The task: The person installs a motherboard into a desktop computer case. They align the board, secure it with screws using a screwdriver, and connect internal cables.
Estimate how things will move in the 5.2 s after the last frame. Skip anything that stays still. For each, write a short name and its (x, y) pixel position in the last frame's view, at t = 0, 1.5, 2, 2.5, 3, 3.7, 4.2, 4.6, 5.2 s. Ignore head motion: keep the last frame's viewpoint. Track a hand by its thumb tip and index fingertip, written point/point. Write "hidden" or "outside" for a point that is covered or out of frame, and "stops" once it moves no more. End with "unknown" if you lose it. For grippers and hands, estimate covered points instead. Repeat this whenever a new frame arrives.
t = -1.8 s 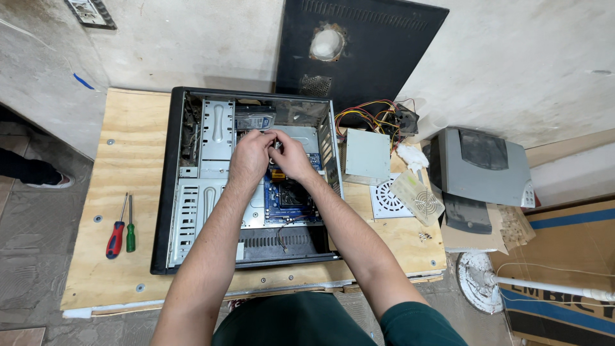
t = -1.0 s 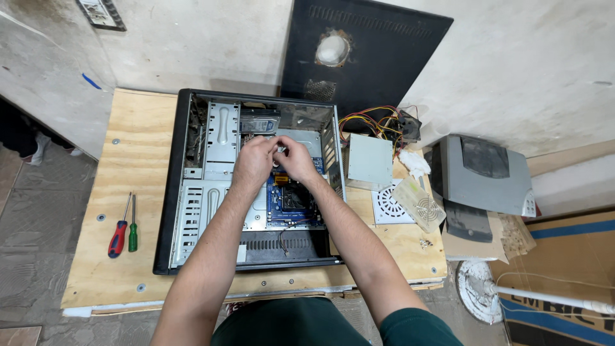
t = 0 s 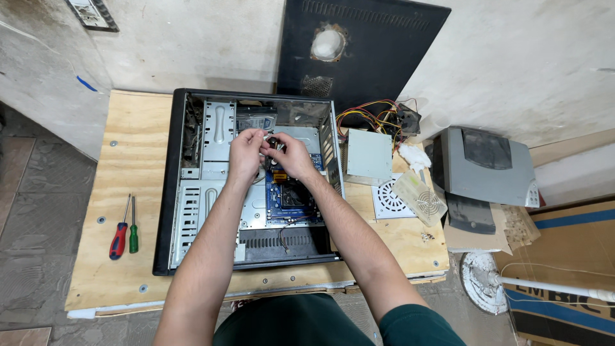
left hand: (262, 134)/(270, 136) (275, 138)/(267, 150) (270, 137)/(262, 149) (275, 136)/(265, 149) stops

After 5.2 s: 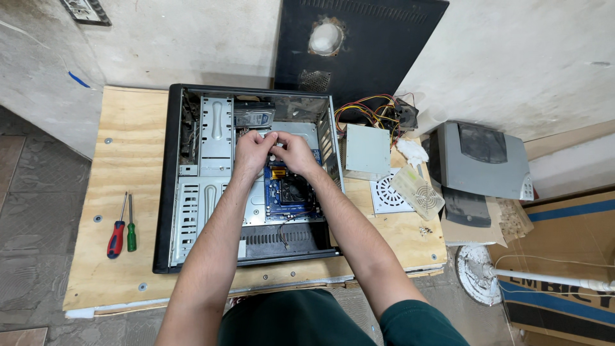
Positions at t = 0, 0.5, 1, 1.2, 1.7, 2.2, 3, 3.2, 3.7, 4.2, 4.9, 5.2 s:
left hand: (274, 134)/(265, 147) (273, 132)/(264, 148) (276, 132)/(267, 149) (278, 135)/(268, 150) (277, 134)/(266, 149) (273, 133)/(262, 148) (270, 132)/(259, 143) (264, 126)/(256, 140) (264, 122)/(258, 137) stops
right hand: (270, 146)/(264, 139) (268, 146)/(265, 142) (267, 149)/(269, 138) (265, 146)/(264, 143) (269, 150)/(269, 140) (265, 148)/(260, 135) (272, 143)/(276, 139) (279, 148)/(282, 148) (281, 155)/(281, 141) (277, 157)/(286, 150) (285, 151)/(284, 147) (272, 149)/(279, 153)

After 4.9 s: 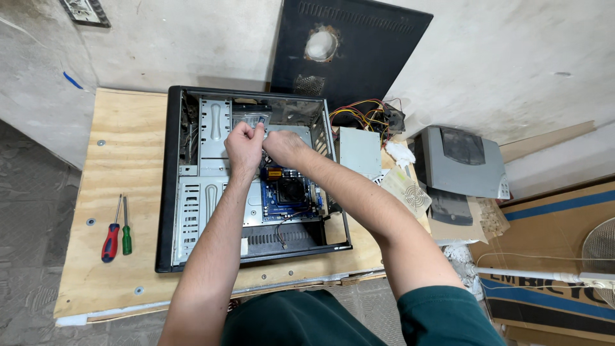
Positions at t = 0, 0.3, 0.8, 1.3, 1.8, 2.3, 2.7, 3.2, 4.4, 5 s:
black and yellow screwdriver: hidden hidden hidden (282, 160) (320, 145) (321, 138) (327, 135) stops
left hand: (260, 123)/(254, 138) (260, 126)/(254, 140) (260, 124)/(253, 139) (261, 134)/(268, 130) (294, 152)/(297, 149) (308, 158)/(313, 156) (310, 162)/(313, 165) (310, 163)/(313, 167) (311, 160)/(311, 160) (309, 161)/(314, 164)
right hand: (277, 154)/(277, 149) (265, 151)/(271, 155) (268, 151)/(272, 150) (284, 167)/(287, 161) (320, 150)/(325, 141) (321, 148)/(327, 139) (327, 145)/(334, 136) stops

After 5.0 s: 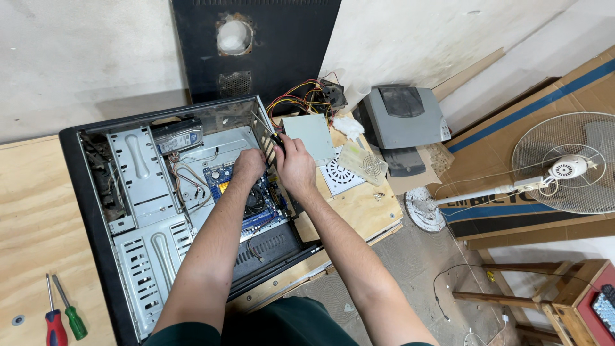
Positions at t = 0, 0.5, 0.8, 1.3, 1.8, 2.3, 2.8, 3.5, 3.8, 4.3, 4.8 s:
black and yellow screwdriver: (274, 136) (273, 136) (273, 137) (274, 136) (273, 137) (272, 137) (272, 137) (267, 151) stops
left hand: (262, 162)/(268, 163) (264, 161)/(268, 163) (263, 166)/(268, 165) (263, 162)/(266, 156) (256, 163)/(263, 164) (255, 165)/(260, 168) (255, 165)/(260, 167) (256, 154)/(251, 153) (268, 160)/(270, 158) stops
right hand: (275, 146)/(281, 135) (275, 147)/(280, 136) (275, 146)/(280, 136) (274, 147)/(280, 136) (274, 147)/(280, 136) (274, 147)/(280, 136) (274, 147)/(279, 136) (274, 156)/(271, 145) (275, 155)/(271, 154) stops

